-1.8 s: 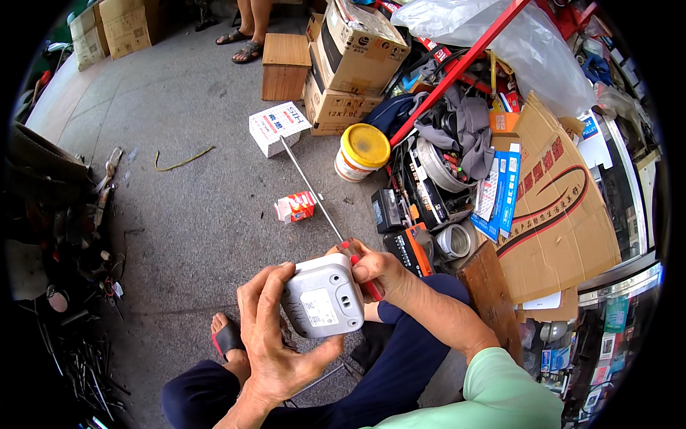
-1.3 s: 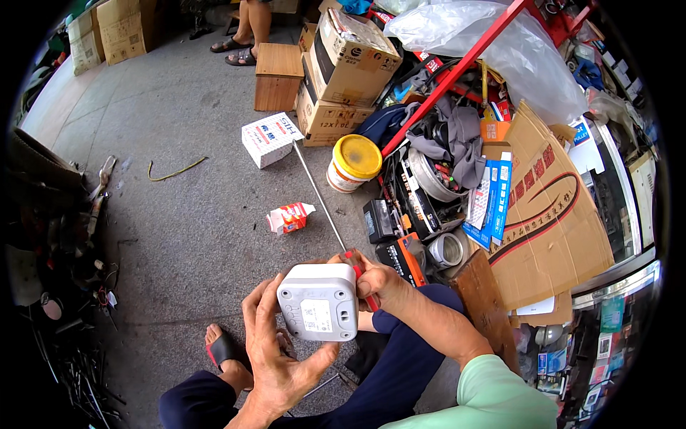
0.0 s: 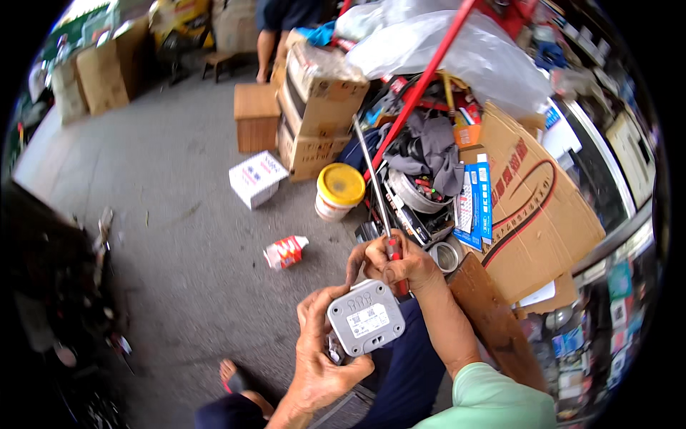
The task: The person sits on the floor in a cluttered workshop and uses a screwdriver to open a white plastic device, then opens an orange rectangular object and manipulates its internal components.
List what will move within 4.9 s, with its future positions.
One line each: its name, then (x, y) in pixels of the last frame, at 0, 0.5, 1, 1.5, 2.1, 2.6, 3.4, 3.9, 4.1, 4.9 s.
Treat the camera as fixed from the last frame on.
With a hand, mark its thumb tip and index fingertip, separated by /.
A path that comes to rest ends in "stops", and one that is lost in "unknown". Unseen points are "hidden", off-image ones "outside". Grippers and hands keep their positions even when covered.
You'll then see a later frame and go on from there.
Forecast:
white square plastic device: (366, 317) (355, 278) (376, 317) (385, 330) (380, 329) (391, 323) (295, 288) (197, 329) (203, 350) (235, 362)
long red-handled screwdriver: (385, 220) (404, 198) (413, 208) (420, 212) (408, 215) (418, 211) (400, 253) (388, 280) (405, 334) (377, 379)
small clear plastic bag: (334, 350) (337, 349) (340, 349) (346, 358) (342, 362) (352, 355) (315, 345) (244, 380) (251, 394) hidden
left hand: (355, 353)/(337, 291) (356, 319)/(321, 240) (375, 354)/(352, 276) (385, 371)/(358, 286) (371, 366)/(354, 282) (376, 369)/(350, 279) (275, 306)/(279, 261) (148, 343)/(187, 286) (133, 363)/(188, 291) (288, 400)/(231, 314)
right hand: (385, 273)/(395, 272) (380, 247)/(392, 250) (411, 310)/(410, 280) (425, 320)/(412, 290) (427, 309)/(402, 287) (423, 303)/(409, 283) unknown

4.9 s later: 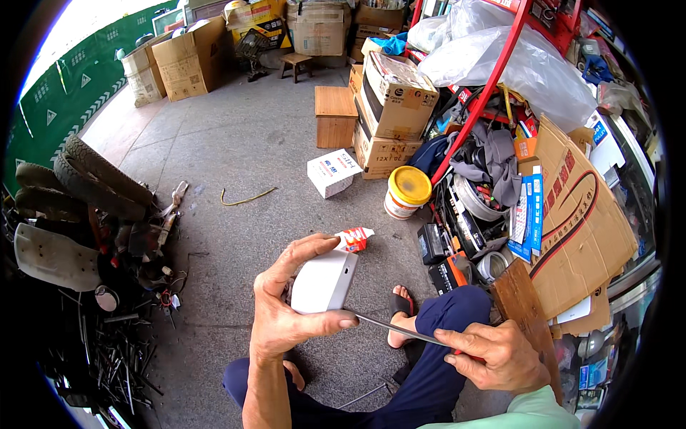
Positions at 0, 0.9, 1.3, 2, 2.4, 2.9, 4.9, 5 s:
white square plastic device: (324, 282) (375, 305) (377, 301) (361, 295) (366, 262) (362, 260) (378, 271) (389, 256)
long red-handled screwdriver: (429, 339) (468, 297) (546, 267) (400, 290) (398, 233) (394, 234) (376, 307) (388, 301)
small clear plastic bag: hidden (374, 339) (386, 334) (374, 327) (366, 321) (363, 317) (314, 310) (323, 307)
left hand: (356, 325)/(332, 244) (323, 262)/(388, 268) (321, 258)/(399, 260) (279, 266)/(362, 245) (302, 245)/(364, 240) (301, 243)/(361, 242) (318, 263)/(321, 261) (328, 262)/(331, 260)
right hand: (451, 361)/(444, 333) (552, 290)/(542, 231) (612, 227)/(600, 195) (374, 320)/(357, 240) (378, 282)/(357, 229) (374, 273)/(355, 231) (373, 280)/(373, 292) (386, 267)/(386, 279)

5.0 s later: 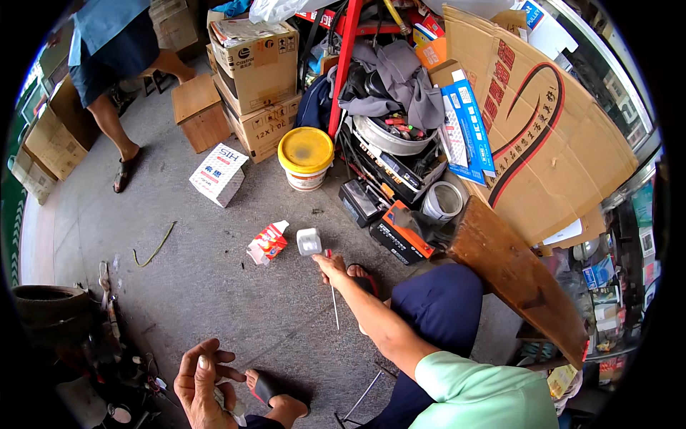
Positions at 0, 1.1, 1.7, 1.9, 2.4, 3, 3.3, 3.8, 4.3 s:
white square plastic device: (309, 241) (294, 213) stops
long red-handled screwdriver: (332, 289) (147, 412) (169, 399) (165, 396) (162, 395) (178, 371) (192, 363) (195, 357) hidden
black cloth: hidden hidden (402, 345) (410, 355) (470, 344) stops
small clear plastic bag: (233, 405) (185, 404) (212, 408) (206, 405) (208, 406) (218, 393) hidden hidden hidden
left hand: (206, 358)/(214, 343) (105, 382)/(125, 384) (147, 364)/(159, 370) (145, 357)/(160, 370) (146, 358)/(160, 370) (162, 349)/(181, 367) (178, 337)/(197, 357) (201, 357)/(206, 357) (172, 333)/(204, 347)
right hand: (311, 256)/(319, 267) (78, 402)/(94, 363) (407, 348)/(401, 328) (431, 351)/(430, 351) (402, 326)/(401, 324) (381, 297)/(383, 298) (358, 289)/(362, 287) (198, 371)/(192, 344) (354, 380)/(356, 366)

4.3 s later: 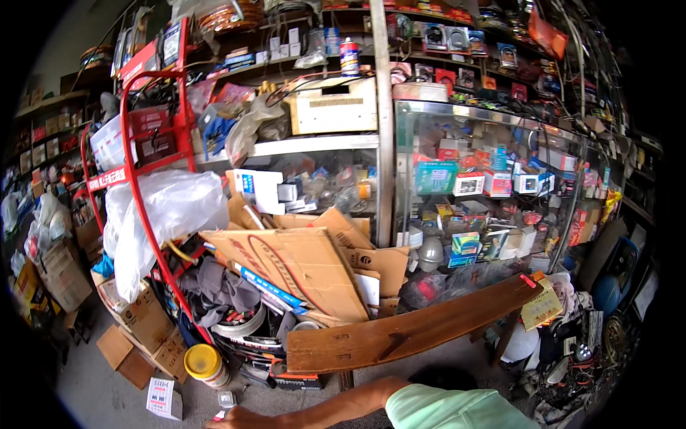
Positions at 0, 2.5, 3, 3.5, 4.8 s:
orange and black rectangular battery: (297, 378) (297, 378) (297, 378) (297, 378) (293, 391)

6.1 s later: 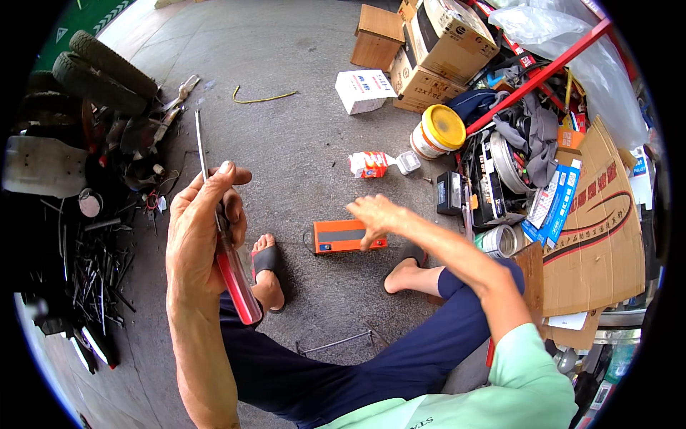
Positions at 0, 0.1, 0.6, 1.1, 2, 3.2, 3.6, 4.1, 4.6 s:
long red-handled screwdriver: (220, 223) (216, 227) (211, 228) (218, 246) (299, 279) (301, 269) (316, 292) (304, 299) (316, 312)
orange and black rectangular battery: (349, 236) (353, 235) (353, 257) (356, 282) (354, 275) (375, 298) stops
small clear plastic bag: hidden hidden hidden hidden hidden hidden hidden (338, 316) (346, 328)
short black wire: (307, 240) (307, 240) (307, 240) hidden hidden (334, 252) (361, 279) (360, 281) (364, 300)
left hand: (228, 161)/(249, 177) (218, 165)/(240, 179) (215, 164)/(237, 177) (225, 196)/(235, 203) (300, 276)/(296, 279) (318, 245)/(313, 251) (337, 264)/(334, 265) (324, 271)/(322, 270) (326, 284)/(329, 284)
right hand: (366, 245)/(357, 210) (350, 255)/(338, 220) (352, 272)/(335, 243) (352, 294)/(341, 268) (352, 290)/(338, 261) (366, 265)/(353, 261) (368, 264)/(355, 265) (392, 258)/(385, 252) (382, 284)/(374, 271)

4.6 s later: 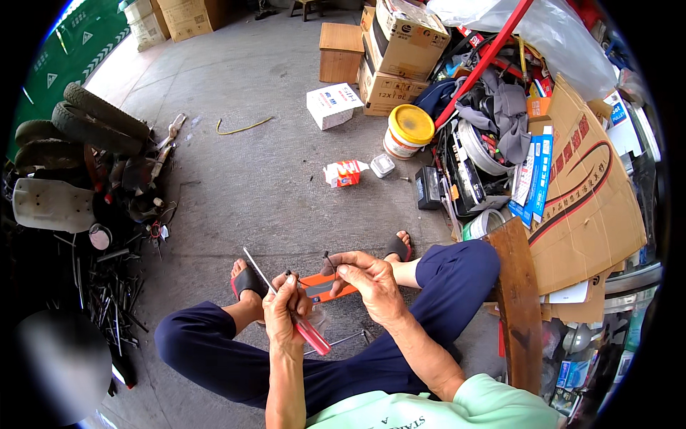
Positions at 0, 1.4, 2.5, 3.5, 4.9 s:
long red-handled screwdriver: (285, 304) (286, 319) (328, 287) (317, 303) (312, 304)
small clear plastic bag: (314, 317) (321, 331) hidden hidden hidden
short black wire: (313, 284) (306, 297) hidden hidden hidden
left hand: (291, 278)/(295, 278) (294, 297)/(291, 282) (329, 274)/(332, 275) (320, 287)/(323, 290) (300, 288)/(320, 289)
right hand: (338, 272)/(330, 262) (328, 297)/(323, 291) (332, 285)/(333, 277) (372, 279)/(381, 271) (326, 326)/(328, 313)

